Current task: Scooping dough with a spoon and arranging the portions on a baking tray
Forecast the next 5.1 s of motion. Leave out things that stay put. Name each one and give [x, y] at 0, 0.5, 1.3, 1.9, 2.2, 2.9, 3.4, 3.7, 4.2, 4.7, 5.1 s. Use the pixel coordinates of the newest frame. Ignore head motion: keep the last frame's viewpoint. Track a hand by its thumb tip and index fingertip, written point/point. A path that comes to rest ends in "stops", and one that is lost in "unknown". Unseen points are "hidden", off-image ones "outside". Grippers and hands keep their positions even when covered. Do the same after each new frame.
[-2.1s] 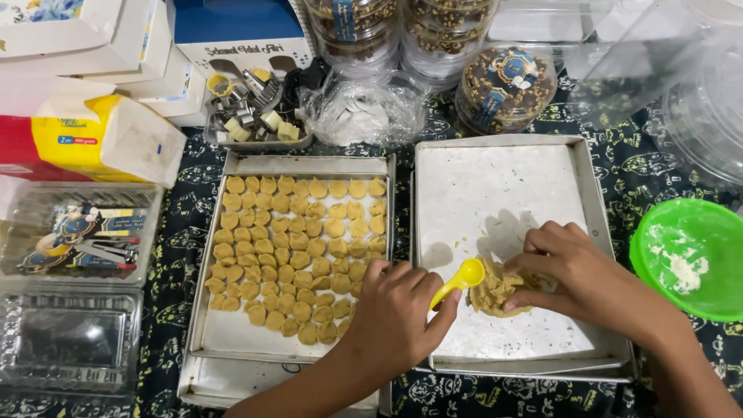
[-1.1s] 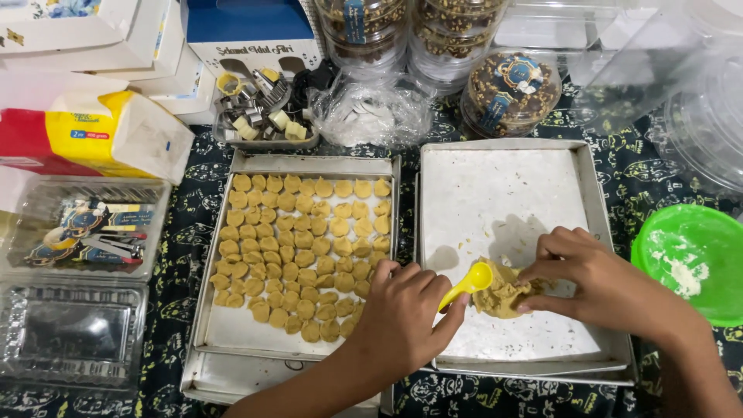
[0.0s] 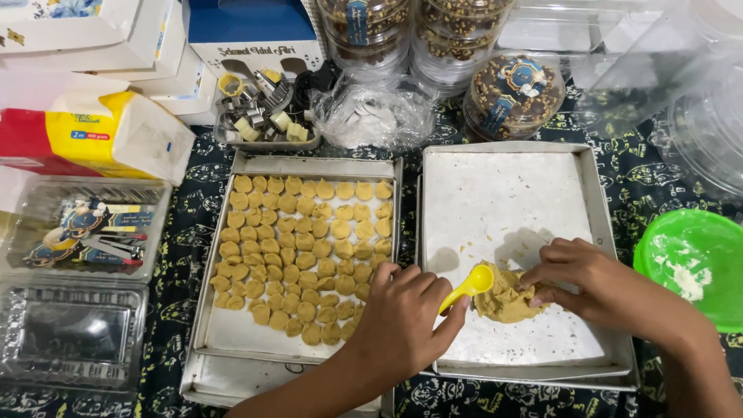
yellow plastic measuring spoon: [470, 284] [464, 278] [460, 276] [461, 276] [451, 266] [454, 271] [458, 275] [457, 275] [456, 275] [457, 275] [464, 280]
left hand: [467, 300]/[442, 307] [463, 294]/[440, 305] [459, 292]/[439, 307] [459, 293]/[440, 307] [450, 279]/[432, 297] [454, 285]/[434, 300] [457, 290]/[439, 304] [459, 290]/[441, 302] [457, 290]/[437, 303] [457, 290]/[437, 303] [463, 297]/[447, 312]
right hand: [533, 298]/[517, 289] [536, 303]/[524, 287] [508, 285]/[487, 262] [515, 283]/[502, 262] [510, 291]/[500, 286] [533, 298]/[512, 284] [688, 267]/[694, 249] [683, 278]/[694, 261] [671, 277]/[685, 267] [672, 270]/[683, 270] [687, 232]/[696, 234]

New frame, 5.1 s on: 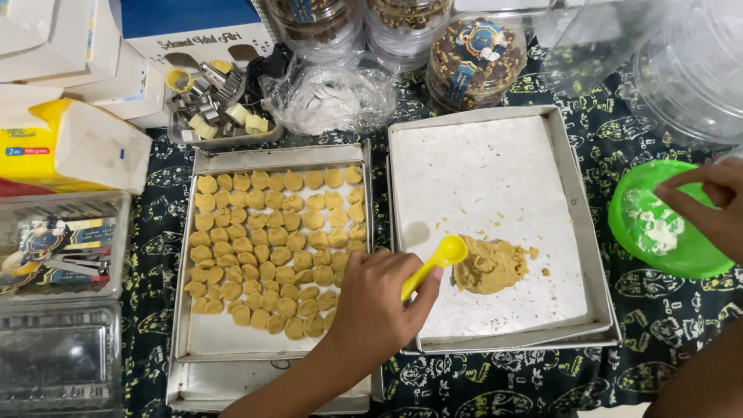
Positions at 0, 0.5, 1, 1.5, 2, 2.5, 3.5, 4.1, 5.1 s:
yellow plastic measuring spoon: [439, 258] [453, 271] stops
left hand: [439, 275]/[426, 292] [453, 285]/[434, 300] stops
right hand: [660, 183]/[668, 185] [488, 268]/[482, 254] [478, 270]/[472, 255] [480, 264]/[476, 250] [479, 272]/[472, 251] [477, 273]/[478, 254] [484, 264]/[468, 252] [487, 290]/[487, 251] [493, 274]/[489, 257]

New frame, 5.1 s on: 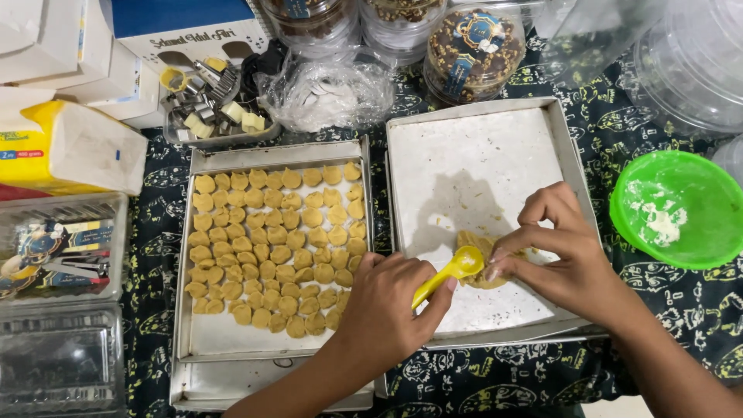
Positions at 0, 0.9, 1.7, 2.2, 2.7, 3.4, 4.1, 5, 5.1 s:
right hand: [492, 271]/[488, 253] [503, 284]/[506, 275] [509, 278]/[497, 268] [501, 269]/[497, 267] [500, 296]/[506, 278] [567, 311]/[555, 299] [499, 276]/[478, 243] [504, 274]/[491, 243] [507, 273]/[492, 244]

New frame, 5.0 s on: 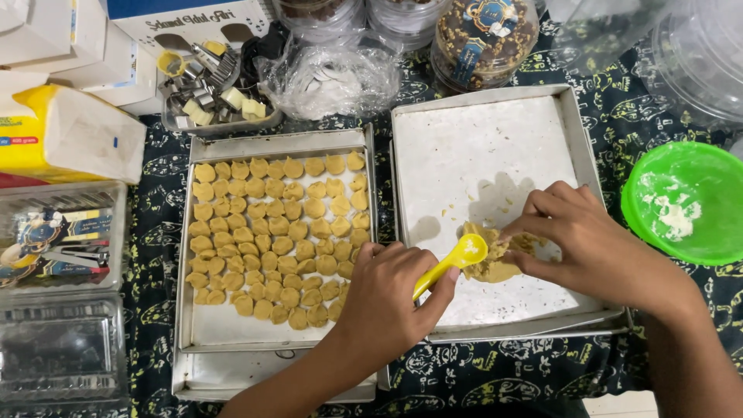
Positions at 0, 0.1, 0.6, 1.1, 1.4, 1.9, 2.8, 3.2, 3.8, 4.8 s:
yellow plastic measuring spoon: [456, 258] [456, 258] [457, 260] [453, 257] [451, 257] [444, 245] [445, 243] [452, 251] stops
small round dough portion: hidden hidden [486, 246] [470, 243] [465, 245] [458, 233] [460, 233] [467, 241] [475, 246] [472, 240]
left hand: [453, 275]/[432, 290] [453, 275]/[432, 290] [455, 276]/[430, 293] [452, 272]/[432, 289] [451, 271]/[432, 286] [444, 260]/[427, 275] [444, 260]/[423, 276] [450, 268]/[433, 281] [459, 272]/[440, 283] [454, 271]/[439, 286]
right hand: [510, 268]/[496, 236] [513, 267]/[498, 237] [502, 256]/[487, 229] [485, 265]/[474, 230] [481, 271]/[466, 236] [498, 252]/[494, 205] [506, 265]/[482, 256] [502, 260]/[491, 243] [490, 256]/[482, 235] [487, 253]/[488, 232]

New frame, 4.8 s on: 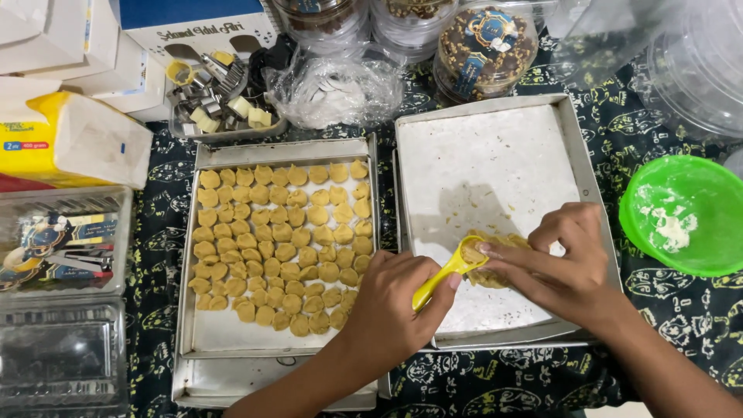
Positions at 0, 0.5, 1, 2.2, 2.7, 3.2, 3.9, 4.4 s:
yellow plastic measuring spoon: [455, 265] [462, 269] [456, 267] [455, 266] [453, 264] [456, 266] [463, 269] [475, 296]
small round dough portion: [472, 251] [478, 253] [473, 254] [472, 253] [468, 250] [473, 256] [493, 246] [491, 216]
left hand: [455, 281]/[440, 296] [458, 287]/[443, 300] [455, 284]/[438, 299] [454, 283]/[434, 300] [453, 280]/[438, 289] [458, 278]/[434, 290] [459, 286]/[437, 290] [472, 310]/[452, 310]
right hand: [488, 264]/[488, 242] [491, 264]/[483, 263] [492, 266]/[490, 245] [489, 264]/[489, 241] [487, 260]/[477, 241] [474, 274]/[473, 241] [513, 254]/[487, 247] [516, 225]/[488, 217]

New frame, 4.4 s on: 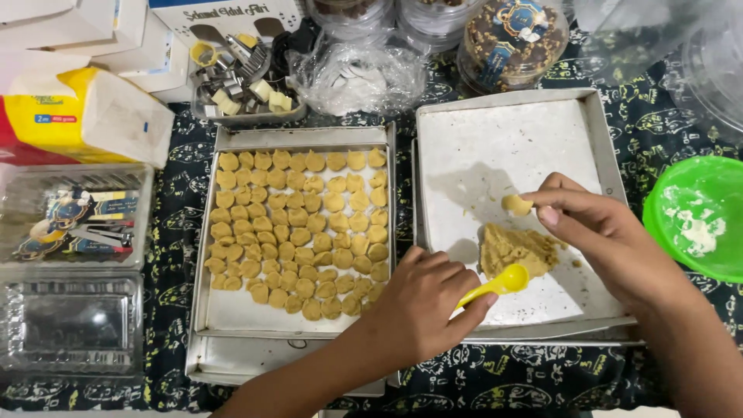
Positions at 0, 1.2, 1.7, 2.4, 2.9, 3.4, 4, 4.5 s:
yellow plastic measuring spoon: [497, 284] [511, 327] [510, 328] [494, 287] [484, 266] stops
small round dough portion: [517, 204] [200, 289] [208, 302] [217, 299] stops
left hand: [493, 298]/[472, 298] [502, 340]/[479, 325] [500, 338]/[474, 324] [486, 303]/[471, 293] [480, 282]/[457, 285] stops
right hand: [542, 215]/[512, 207] [218, 279]/[211, 288] [216, 285]/[217, 291] [392, 182]/[375, 160] [576, 277]/[550, 226] [560, 269]/[549, 239] [564, 275]/[574, 263] [561, 273]/[564, 236]

